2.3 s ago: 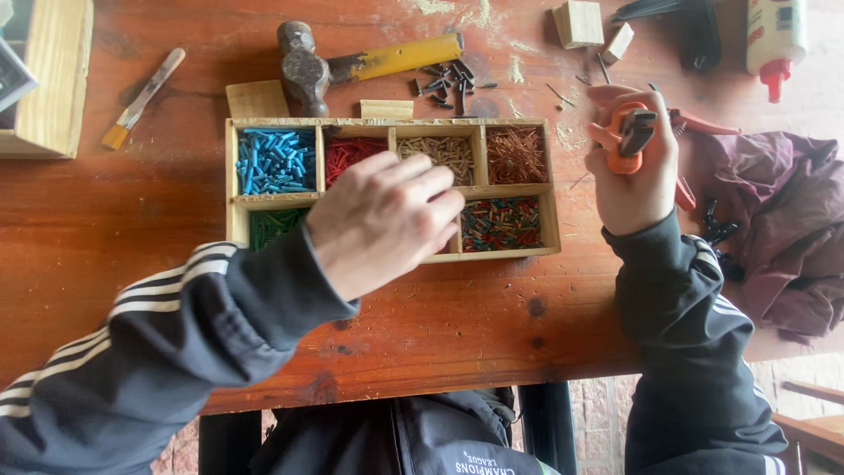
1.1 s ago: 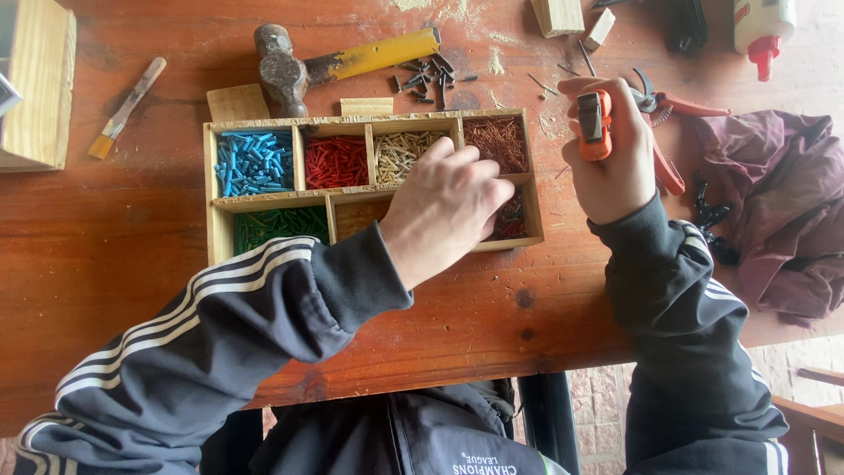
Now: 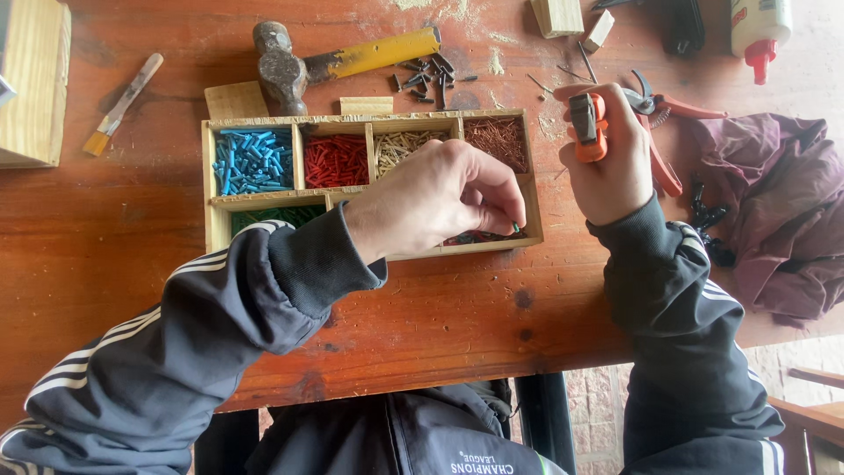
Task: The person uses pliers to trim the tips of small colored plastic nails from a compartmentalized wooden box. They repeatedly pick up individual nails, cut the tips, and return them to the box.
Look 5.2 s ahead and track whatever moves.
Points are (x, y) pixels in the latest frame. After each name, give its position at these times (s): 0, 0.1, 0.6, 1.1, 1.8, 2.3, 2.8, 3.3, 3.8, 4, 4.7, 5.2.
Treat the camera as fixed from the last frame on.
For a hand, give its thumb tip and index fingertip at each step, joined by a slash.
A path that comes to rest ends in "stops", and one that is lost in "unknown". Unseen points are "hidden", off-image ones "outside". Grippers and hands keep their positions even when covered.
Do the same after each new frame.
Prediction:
orange and grey combination pliers: (588, 125) (586, 126) (587, 126) (585, 128) (572, 133) (569, 134) (563, 137) (558, 140) (556, 141) (561, 138) (551, 182) (559, 184)
small green plastic nail: (516, 228) (515, 228) (482, 213) (297, 186) hidden hidden hidden hidden hidden hidden hidden hidden
small blue plastic nail: hidden hidden hidden hidden hidden hidden hidden hidden hidden hidden (427, 218) (394, 215)
left hand: (514, 233)/(517, 230) (517, 236)/(518, 230) (478, 217)/(485, 217) (282, 182)/(284, 173) (317, 199)/(298, 185) (382, 223)/(370, 215) (464, 192)/(439, 223) (466, 196)/(466, 206) (467, 197)/(473, 207) (464, 197)/(471, 202) (428, 236)/(406, 203) (398, 234)/(379, 216)
right hand: (584, 151)/(561, 102) (581, 152)/(560, 103) (584, 155)/(560, 104) (578, 154)/(554, 108) (571, 162)/(546, 112) (572, 162)/(548, 118) (572, 158)/(552, 117) (567, 160)/(557, 122) (566, 159)/(555, 123) (565, 159)/(556, 121) (540, 144)/(529, 117) (538, 152)/(538, 129)

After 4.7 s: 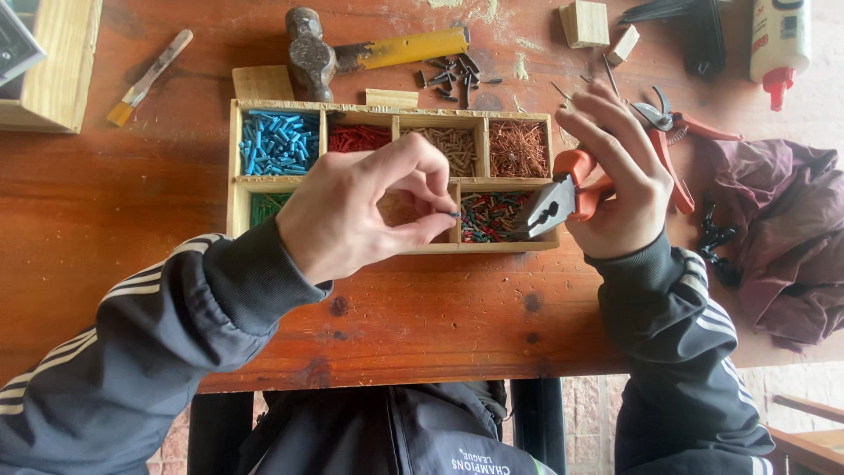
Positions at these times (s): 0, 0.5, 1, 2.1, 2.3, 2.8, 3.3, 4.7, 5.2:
orange and grey combination pliers: (575, 189) (585, 191) (519, 176) (490, 199) (491, 199) (495, 202) (494, 206) (525, 184) (525, 188)
small blue plastic nail: (452, 214) (421, 208) (423, 211) hidden hidden hidden hidden hidden hidden
left hand: (450, 232)/(435, 197) (423, 227)/(407, 208) (425, 234)/(406, 205) (427, 236)/(403, 220) (427, 237)/(395, 221) (423, 233)/(375, 219) (427, 237)/(374, 222) (391, 217)/(392, 215) (393, 212)/(392, 218)
right hand: (568, 150)/(559, 123) (566, 158)/(569, 135) (536, 145)/(518, 140) (473, 198)/(506, 165) (484, 181)/(503, 166) (504, 170)/(499, 171) (515, 168)/(500, 177) (533, 161)/(517, 125) (539, 151)/(539, 147)

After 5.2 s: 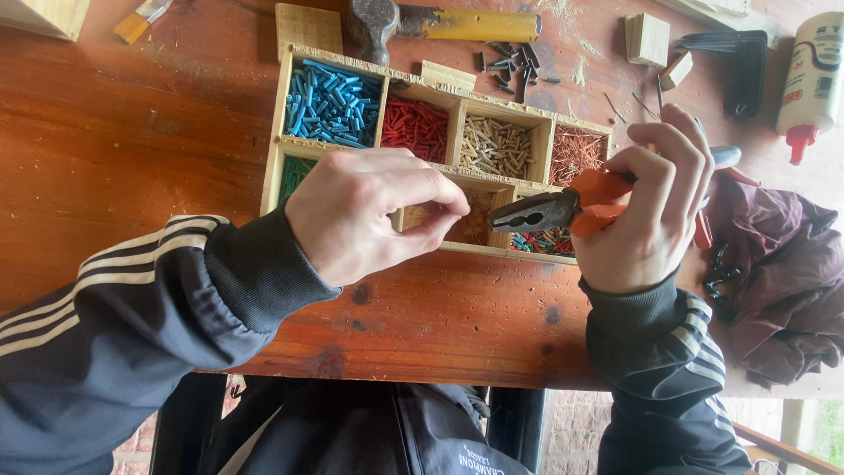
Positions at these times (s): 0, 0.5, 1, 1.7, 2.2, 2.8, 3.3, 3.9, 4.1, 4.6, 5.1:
orange and grey combination pliers: (589, 205) (585, 205) (581, 187) (565, 195) (563, 199) (562, 202) (566, 220) (581, 205) (589, 217) (589, 214) (601, 218)
small blue plastic nail: hidden (459, 204) (460, 200) (460, 203) (461, 205) (459, 206) (471, 224) (454, 217) (451, 219) (464, 227) (470, 227)
left hand: (456, 208)/(456, 214) (452, 208)/(442, 198) (450, 208)/(437, 195) (453, 205)/(433, 203) (452, 202)/(436, 204) (447, 198)/(442, 203) (461, 221)/(465, 214) (444, 219)/(445, 217) (440, 222)/(445, 216) (456, 221)/(466, 225) (463, 225)/(468, 220)
right hand: (611, 169)/(621, 166) (606, 190)/(602, 172) (627, 194)/(600, 129) (633, 198)/(583, 140) (629, 181)/(578, 142) (617, 203)/(575, 160) (572, 178)/(577, 192) (590, 170)/(588, 165) (574, 157)/(597, 176) (620, 171)/(614, 185) (576, 161)/(620, 189)

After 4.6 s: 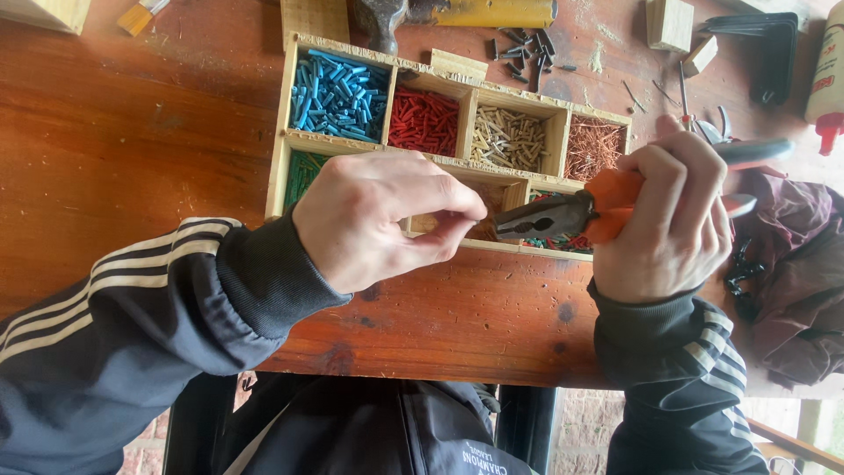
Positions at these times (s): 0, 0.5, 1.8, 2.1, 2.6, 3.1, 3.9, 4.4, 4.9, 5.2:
orange and grey combination pliers: (607, 207) (620, 212) (592, 209) (592, 208) (590, 202) (587, 201) (583, 202) (581, 204) (586, 214) (590, 220)
small blue plastic nail: (475, 222) (482, 222) (474, 212) (476, 214) (473, 209) (473, 212) (472, 217) (473, 218) (479, 230) (479, 248)
left hand: (467, 215)/(477, 220) (474, 220)/(479, 214) (471, 204)/(463, 208) (472, 207)/(464, 209) (465, 203)/(459, 204) (465, 207)/(459, 209) (462, 208)/(455, 216) (463, 205)/(451, 220) (471, 229)/(463, 234) (472, 251)/(468, 251)
right hand: (641, 162)/(634, 177) (593, 152)/(640, 181) (601, 161)/(610, 184) (590, 152)/(608, 190) (609, 158)/(603, 162) (610, 169)/(605, 159) (611, 177)/(592, 169) (600, 164)/(593, 176) (608, 180)/(590, 189) (591, 194)/(598, 183)

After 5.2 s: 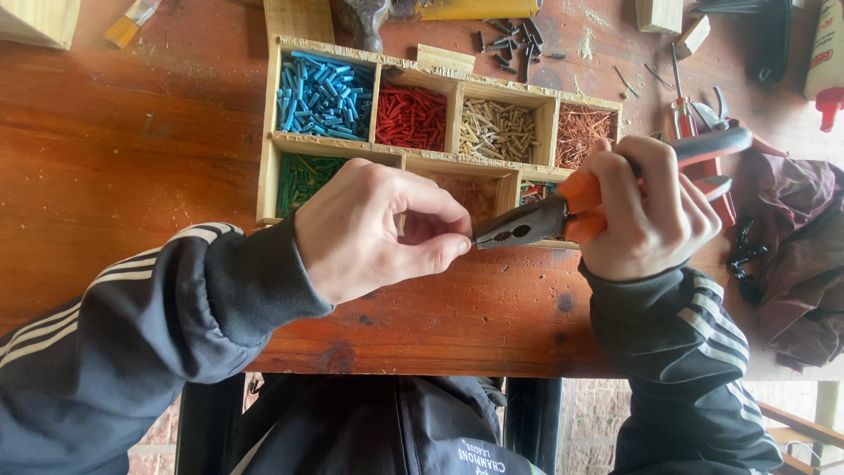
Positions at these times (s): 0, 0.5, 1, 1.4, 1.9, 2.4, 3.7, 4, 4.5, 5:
orange and grey combination pliers: (583, 208) (590, 204) (594, 195) (593, 188) (589, 189) (584, 196) (596, 189) stops
small blue plastic nail: (472, 241) (473, 243) (476, 236) (475, 228) (475, 224) stops
left hand: (464, 245)/(461, 245) (461, 248)/(464, 243) (465, 240)/(463, 247) (464, 228)/(464, 231) (468, 223)/(462, 227) (473, 232)/(460, 233) (474, 219)/(459, 213) stops
right hand: (581, 182)/(590, 171) (587, 155)/(600, 159) (628, 127)/(609, 146) (624, 141)/(606, 142) (599, 154)/(600, 149) (579, 129)/(591, 171) (629, 202)/(608, 147) (627, 190)/(602, 150) stops

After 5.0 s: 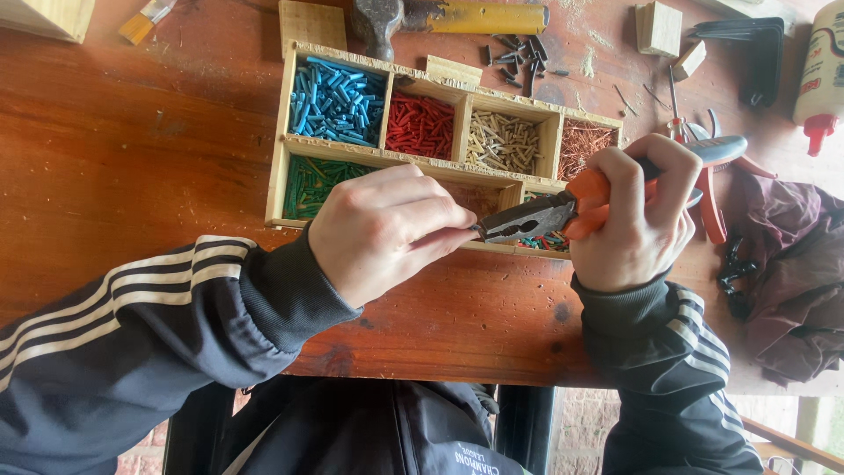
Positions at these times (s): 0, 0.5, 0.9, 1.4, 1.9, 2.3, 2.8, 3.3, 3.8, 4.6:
right hand: (621, 204)/(597, 165) (619, 205)/(597, 165) (618, 212)/(595, 165) (616, 207)/(593, 165) (614, 212)/(591, 166) (617, 214)/(590, 168) (614, 208)/(589, 166) (612, 200)/(587, 167) (614, 195)/(588, 166) (612, 175)/(587, 158)

